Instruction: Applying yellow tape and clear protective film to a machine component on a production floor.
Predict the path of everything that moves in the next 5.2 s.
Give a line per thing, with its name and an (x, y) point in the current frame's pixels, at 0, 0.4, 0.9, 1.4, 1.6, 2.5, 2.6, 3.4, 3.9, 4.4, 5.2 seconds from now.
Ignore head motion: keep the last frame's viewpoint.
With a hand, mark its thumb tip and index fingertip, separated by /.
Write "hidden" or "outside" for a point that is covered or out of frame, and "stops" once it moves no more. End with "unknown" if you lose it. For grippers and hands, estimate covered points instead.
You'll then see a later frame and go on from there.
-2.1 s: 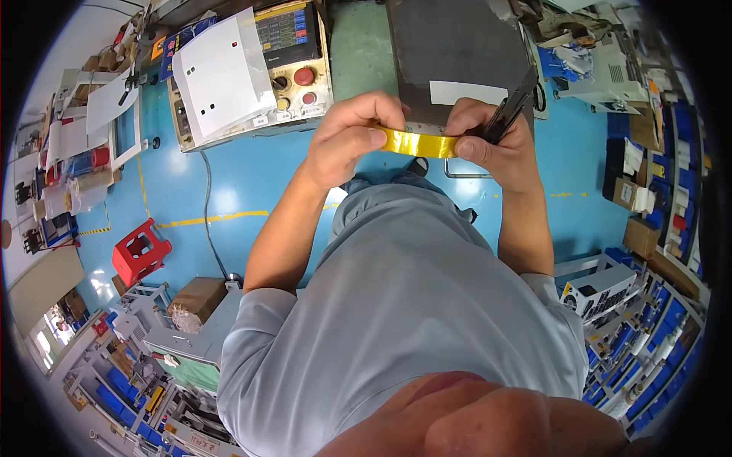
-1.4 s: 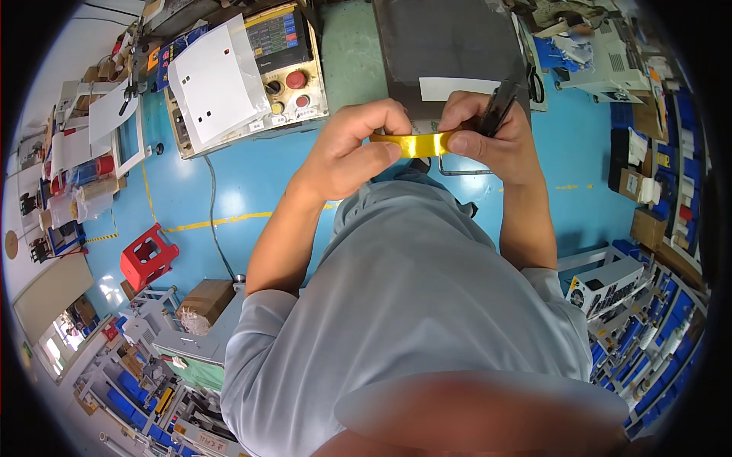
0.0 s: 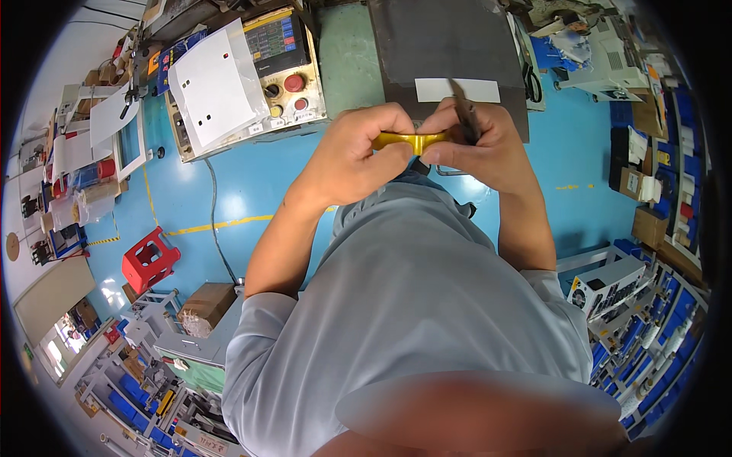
yellow tape roll: (414, 142) (414, 143) (411, 134) (411, 134) (411, 134) (415, 133) (415, 133) (413, 132) (412, 129) (416, 125) (426, 123)
black utility knife: (465, 113) (499, 116) (485, 100) (489, 99) (488, 99) (484, 111) (475, 117) (484, 104) (490, 93) (487, 100) (492, 96)
left hand: (401, 150)/(402, 146) (366, 151)/(383, 144) (386, 144)/(396, 135) (387, 145)/(396, 138) (390, 146)/(394, 140) (394, 147)/(396, 137) (398, 145)/(399, 137) (392, 147)/(394, 140) (385, 150)/(397, 139) (395, 145)/(396, 137) (398, 144)/(405, 142)
right hand: (434, 159)/(427, 137) (453, 161)/(443, 135) (439, 151)/(431, 125) (442, 149)/(433, 123) (441, 150)/(432, 125) (442, 153)/(435, 123) (436, 154)/(431, 123) (439, 147)/(432, 119) (441, 143)/(434, 115) (448, 138)/(440, 113) (445, 138)/(437, 101)

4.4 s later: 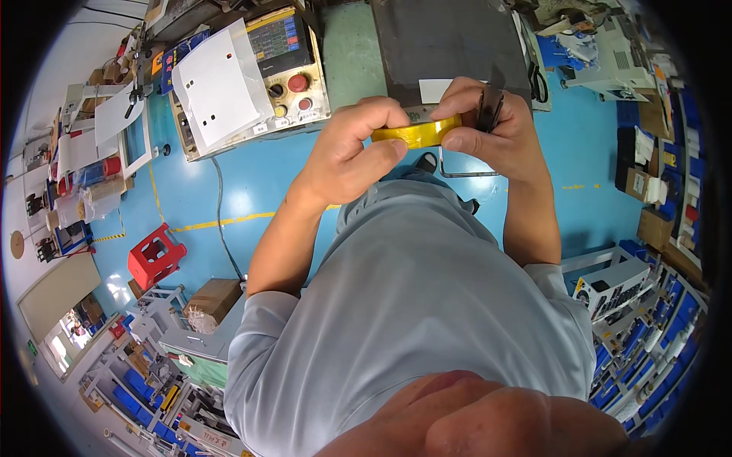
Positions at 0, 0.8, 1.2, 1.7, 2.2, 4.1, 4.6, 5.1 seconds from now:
yellow tape roll: (417, 130) (428, 128) (435, 130) (440, 128) (444, 126) (447, 125) (449, 119) (451, 119)
black utility knife: (489, 105) (494, 100) (492, 86) (486, 72) (496, 74) (487, 103) (499, 81) (500, 82)
left hand: (396, 150)/(397, 142) (400, 149)/(407, 147) (409, 155)/(415, 151) (411, 163)/(429, 156) (417, 157)/(434, 161) (422, 144)/(435, 156) (420, 152)/(438, 157) (422, 144)/(436, 157)
right hand: (450, 143)/(441, 118) (447, 143)/(439, 106) (448, 123)/(435, 101) (444, 109)/(433, 93) (452, 107)/(441, 81) (455, 108)/(441, 85) (458, 102)/(446, 78) (457, 102)/(447, 78)

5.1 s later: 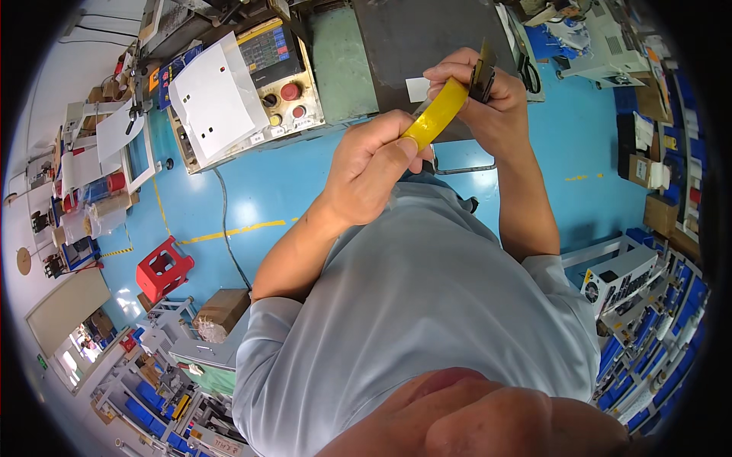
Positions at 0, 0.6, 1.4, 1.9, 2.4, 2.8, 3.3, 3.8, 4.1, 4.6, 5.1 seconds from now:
yellow tape roll: (435, 115) (432, 117) (425, 111) (347, 75) (316, 76) (323, 67) (318, 67) (357, 53) stops
black utility knife: (483, 74) (464, 77) (461, 50) (432, 69) (404, 59) (420, 64) (410, 101) (442, 133) (439, 132) (445, 124) (447, 122)
left hand: (406, 142)/(423, 154) (409, 147)/(431, 152) (411, 151)/(437, 128) (382, 112)/(374, 82) (354, 105)/(339, 85) (370, 97)/(347, 65) (365, 109)/(339, 72) (391, 100)/(370, 54) stops
right hand: (441, 98)/(429, 76) (438, 95)/(417, 78) (434, 85)/(414, 59) (391, 75)/(386, 63) (361, 70)/(359, 61) (375, 70)/(369, 58) (368, 91)/(368, 77) (393, 91)/(403, 80) (393, 85)/(406, 76) stops

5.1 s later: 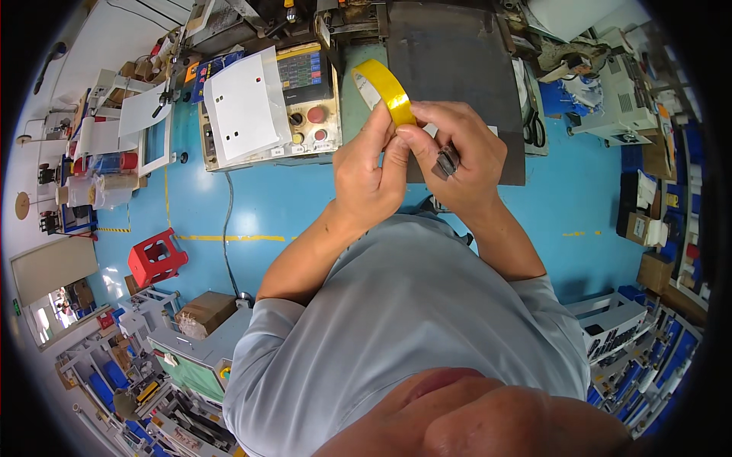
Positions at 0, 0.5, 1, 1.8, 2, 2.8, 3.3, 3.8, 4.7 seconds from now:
yellow tape roll: (383, 94) (383, 98) (396, 92) (346, 110) (346, 116) (405, 105) (522, 126) (546, 104) (534, 74)
black utility knife: (446, 161) (462, 140) (442, 110) (399, 104) (406, 125) (422, 136) (545, 120) (567, 109) (556, 59)
clear protective film sheet: (450, 75) (450, 75) (450, 75) (450, 75) (450, 75) (450, 75) (450, 75) (452, 91) (446, 79)
left hand: (407, 137)/(392, 98) (410, 137)/(397, 95) (406, 127)/(401, 87) (366, 132)/(349, 92) (365, 133)/(356, 93) (395, 118)/(400, 103) (515, 107)/(519, 99) (482, 28)/(465, 16) (469, 18)/(436, 24)
right hand: (405, 127)/(421, 116) (418, 124)/(424, 109) (430, 120)/(432, 104) (380, 102)/(394, 97) (375, 118)/(395, 117) (397, 140)/(417, 91) (522, 118)/(517, 108) (555, 105)/(551, 104) (539, 59)/(538, 59)

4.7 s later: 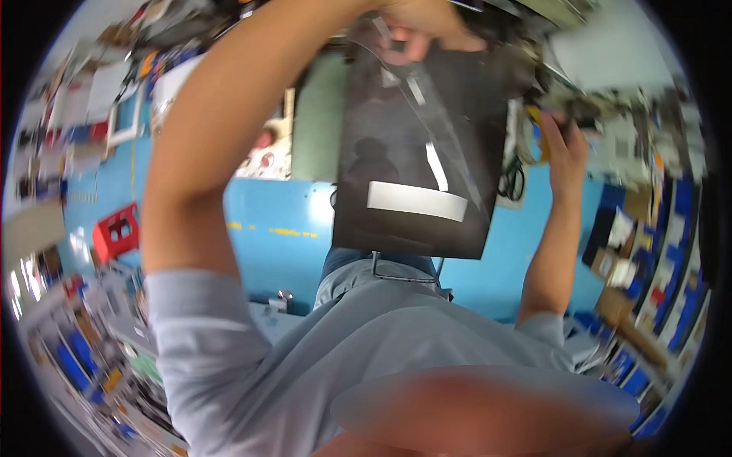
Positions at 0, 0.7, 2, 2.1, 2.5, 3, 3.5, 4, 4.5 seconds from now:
yellow tape roll: (534, 135) (496, 95) (501, 86) (519, 95) (539, 108) stops
black utility knife: (567, 126) (496, 54) (531, 71) (546, 81) (566, 97) (566, 84) (561, 82) stops
clear protective film sheet: (417, 131) (395, 152) (382, 154) (383, 156) (384, 165) stops
left hand: (472, 59)/(425, 54) (419, 72)/(407, 43) (401, 52)/(380, 49) (395, 53)/(375, 48) (399, 61)/(381, 57) (409, 57)/(386, 54) (406, 60)/(383, 54) (407, 61)/(383, 53) (406, 59)/(381, 47)
right hand: (547, 120)/(544, 118) (472, 61)/(472, 71) (515, 93)/(514, 73) (530, 104)/(528, 84) (556, 120)/(555, 97) (553, 109)/(553, 96) (538, 99)/(544, 87) (546, 109)/(546, 91) (540, 104)/(545, 88)

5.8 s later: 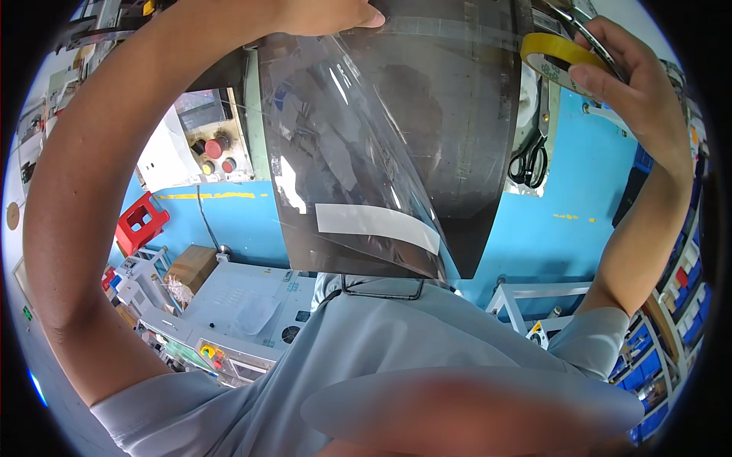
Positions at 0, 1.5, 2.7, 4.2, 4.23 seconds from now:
black utility knife: (591, 41) (613, 47) (612, 49) (620, 56) (621, 56)
clear protective film sheet: (351, 154) (367, 149) (369, 147) (390, 133) (390, 133)
left hand: (371, 16)/(331, 8) (386, 19)/(354, 8) (390, 20)/(357, 11) (447, 26)/(413, 22) (450, 26)/(415, 21)
right hand: (571, 89)/(574, 59) (595, 72)/(606, 76) (591, 75)/(599, 81) (594, 73)/(609, 84) (594, 73)/(609, 85)

